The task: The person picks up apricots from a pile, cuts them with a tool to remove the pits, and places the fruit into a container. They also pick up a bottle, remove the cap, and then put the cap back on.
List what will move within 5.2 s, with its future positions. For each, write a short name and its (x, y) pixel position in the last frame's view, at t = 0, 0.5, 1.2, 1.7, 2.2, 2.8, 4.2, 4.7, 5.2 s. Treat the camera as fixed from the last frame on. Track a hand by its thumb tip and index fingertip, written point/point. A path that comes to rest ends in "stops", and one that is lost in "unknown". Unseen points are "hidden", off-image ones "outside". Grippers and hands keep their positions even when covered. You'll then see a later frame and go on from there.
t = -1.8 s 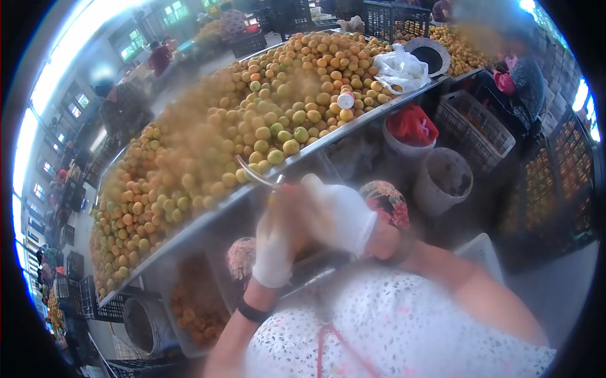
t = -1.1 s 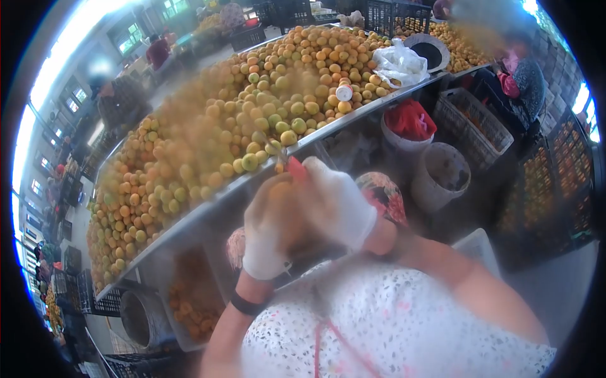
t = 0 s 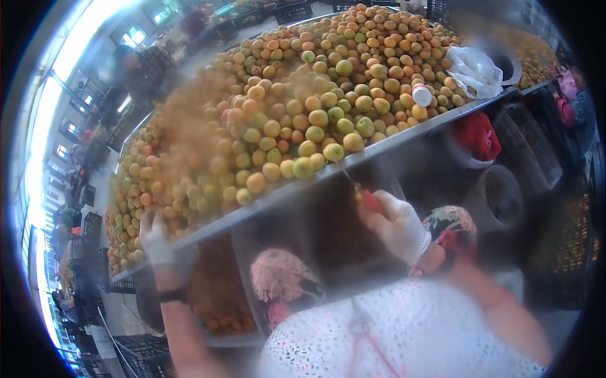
red-handled pitting knife: (365, 196) (367, 171) (342, 233) (340, 249) (347, 257) (354, 295) (330, 229) (340, 250) (366, 250)
yellow apricot: hidden hidden (315, 238) (313, 258) (312, 262) (282, 273) (312, 206) (293, 224) (346, 293)
left hand: (159, 213)/(156, 209) (239, 111)/(234, 100) (292, 239)/(315, 207) (324, 276)/(321, 230) (324, 277)/(313, 233) (292, 293)/(280, 241) (289, 208)/(318, 200) (265, 227)/(305, 218) (353, 315)/(337, 257)
right hand: (363, 214)/(366, 209) (365, 184)/(365, 180) (346, 250)/(352, 243) (342, 269)/(342, 261) (352, 273)/(339, 284) (363, 307)/(360, 327) (331, 238)/(340, 229) (340, 267)/(342, 247) (353, 272)/(342, 248)

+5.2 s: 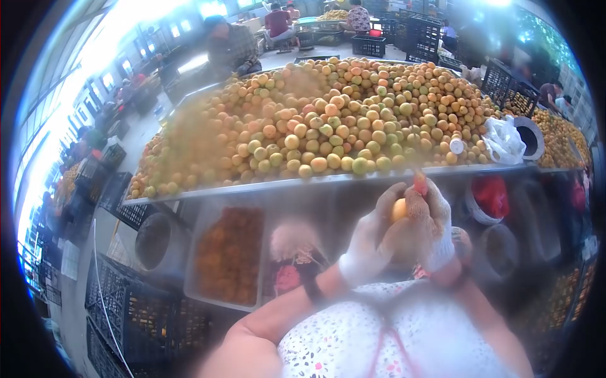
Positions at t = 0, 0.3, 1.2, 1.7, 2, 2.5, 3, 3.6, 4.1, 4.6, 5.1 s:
red-handled pitting knife: (419, 182) (408, 176) (401, 181) (403, 188) (416, 177) (452, 200) (454, 205) (457, 202) (452, 206) (433, 213) (403, 210)
yellow apricot: (401, 210) (389, 198) (389, 201) (389, 206) (383, 200) (383, 203) (378, 206) (377, 212) (381, 208) (375, 215) (363, 217)
left hand: (406, 220)/(401, 186) (386, 197)/(395, 188) (382, 203)/(392, 203) (378, 194)/(396, 202) (386, 195)/(392, 187) (387, 210)/(383, 184) (382, 219)/(380, 188) (377, 228)/(378, 193) (391, 219)/(389, 191) (378, 231)/(377, 200) (376, 233)/(372, 199)
right hand: (411, 192)/(405, 182) (396, 190)/(397, 178) (396, 191)/(393, 186) (395, 196)/(396, 193) (406, 186)/(411, 179) (419, 188)/(415, 198) (431, 180)/(414, 202) (434, 180)/(422, 207) (421, 194)/(405, 203) (403, 209)/(398, 218) (429, 180)/(427, 189)

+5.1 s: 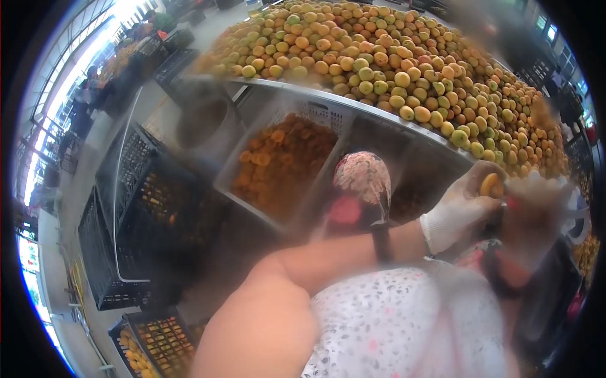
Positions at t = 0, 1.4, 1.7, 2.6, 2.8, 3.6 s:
red-handled pitting knife: (516, 202) (534, 201) (530, 195) (506, 182) (495, 186) (485, 183)
yellow apricot: (491, 187) (465, 172) (451, 151) (465, 180) (476, 192) hidden
left hand: (497, 209)/(504, 176) (469, 174)/(471, 167) (456, 159)/(457, 152) (475, 167)/(473, 170) (485, 173)/(484, 180) (434, 62)/(430, 56)
right hand: (546, 191)/(544, 197) (543, 176)/(533, 192) (531, 176)/(520, 190) (499, 178)/(500, 182) (487, 183)/(495, 184) (479, 187)/(481, 189)

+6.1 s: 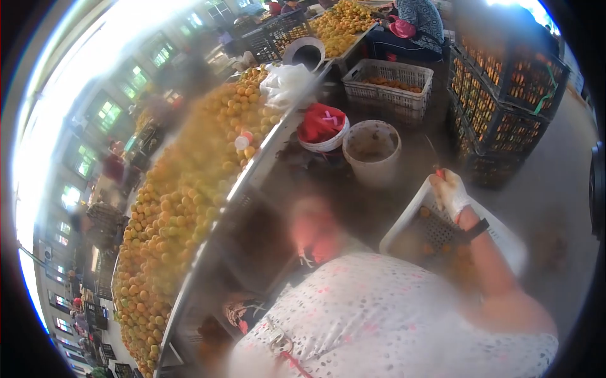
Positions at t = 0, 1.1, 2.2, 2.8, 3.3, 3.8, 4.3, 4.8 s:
red-handled pitting knife: (439, 173) (179, 265) (190, 262) hidden hidden hidden hidden (166, 252)
red-blushed apricot: hidden (174, 285) (168, 279) (163, 276) (170, 270) (169, 264) (170, 261) (184, 272)
left hand: outside/(198, 377) (187, 303)/(166, 267) (174, 289)/(167, 263) (171, 283)/(155, 263) (150, 277)/(171, 257) (156, 271)/(184, 251) (154, 271)/(179, 254) (185, 272)/(180, 249)
right hand: (425, 178)/(425, 178) (180, 275)/(185, 274) (190, 267)/(201, 278) (208, 282)/(212, 271) (210, 278)/(209, 265) (204, 277)/(208, 264) (203, 275)/(204, 261) (173, 266)/(180, 258)

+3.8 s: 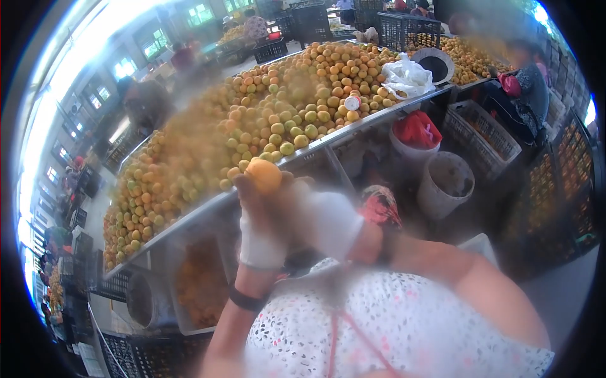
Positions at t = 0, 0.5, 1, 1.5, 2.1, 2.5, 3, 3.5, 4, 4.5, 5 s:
red-handled pitting knife: hidden hidden (281, 162) (301, 156) (295, 167) (284, 173) (280, 190) (263, 202) (268, 169) (421, 76) (363, 27)
red-blushed apricot: (262, 177) (259, 174) (282, 196) (287, 193) (289, 203) (283, 216) (246, 231) (219, 242) (200, 249) hidden hidden
left hand: (243, 176)/(286, 173) (233, 174)/(271, 172) (287, 197)/(282, 168) (269, 191)/(286, 186) (289, 200)/(299, 191) (264, 194)/(284, 193) (277, 199)/(283, 188) (255, 220)/(262, 212) (195, 253)/(192, 242) (75, 340)/(77, 337) (83, 152)/(86, 153)
right hand: (285, 211)/(295, 199) (289, 209)/(295, 195) (284, 184)/(291, 179) (287, 176)/(288, 173) (285, 174)/(285, 185) (279, 185)/(289, 184) (289, 211)/(290, 188) (281, 218)/(262, 204) (265, 194)/(263, 183) (424, 83)/(426, 77) (363, 35)/(366, 29)

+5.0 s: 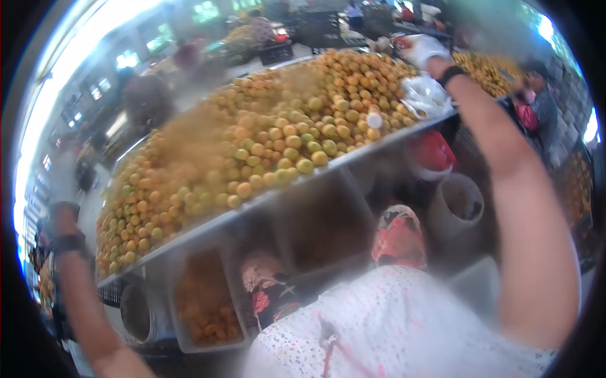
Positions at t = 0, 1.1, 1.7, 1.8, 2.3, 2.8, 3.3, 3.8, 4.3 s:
red-handled pitting knife: (401, 43) (374, 94) (377, 146) (385, 148) (375, 156) (364, 165) (416, 201) (492, 154) (483, 157)
red and white bottle: (374, 119) (359, 116) (356, 199) (362, 202) (326, 196) (341, 212) (363, 253) (290, 257) outside
white bottle cap: hidden hidden hidden hidden (298, 193) (351, 183) (412, 230) (467, 173) (463, 180)
left hand: (71, 159)/(75, 160) (304, 176)/(293, 156) (361, 214)/(348, 184) (361, 216)/(350, 188) (345, 225)/(318, 184) (341, 232)/(328, 188) (363, 273)/(367, 233) (237, 279)/(282, 190) outside/(484, 331)
right hand: (402, 51)/(404, 44) (366, 104)/(368, 107) (375, 164)/(370, 168) (381, 168)/(379, 171) (365, 159)/(347, 180) (358, 180)/(361, 165) (417, 249)/(401, 199) (488, 176)/(463, 156) (481, 175)/(457, 174)

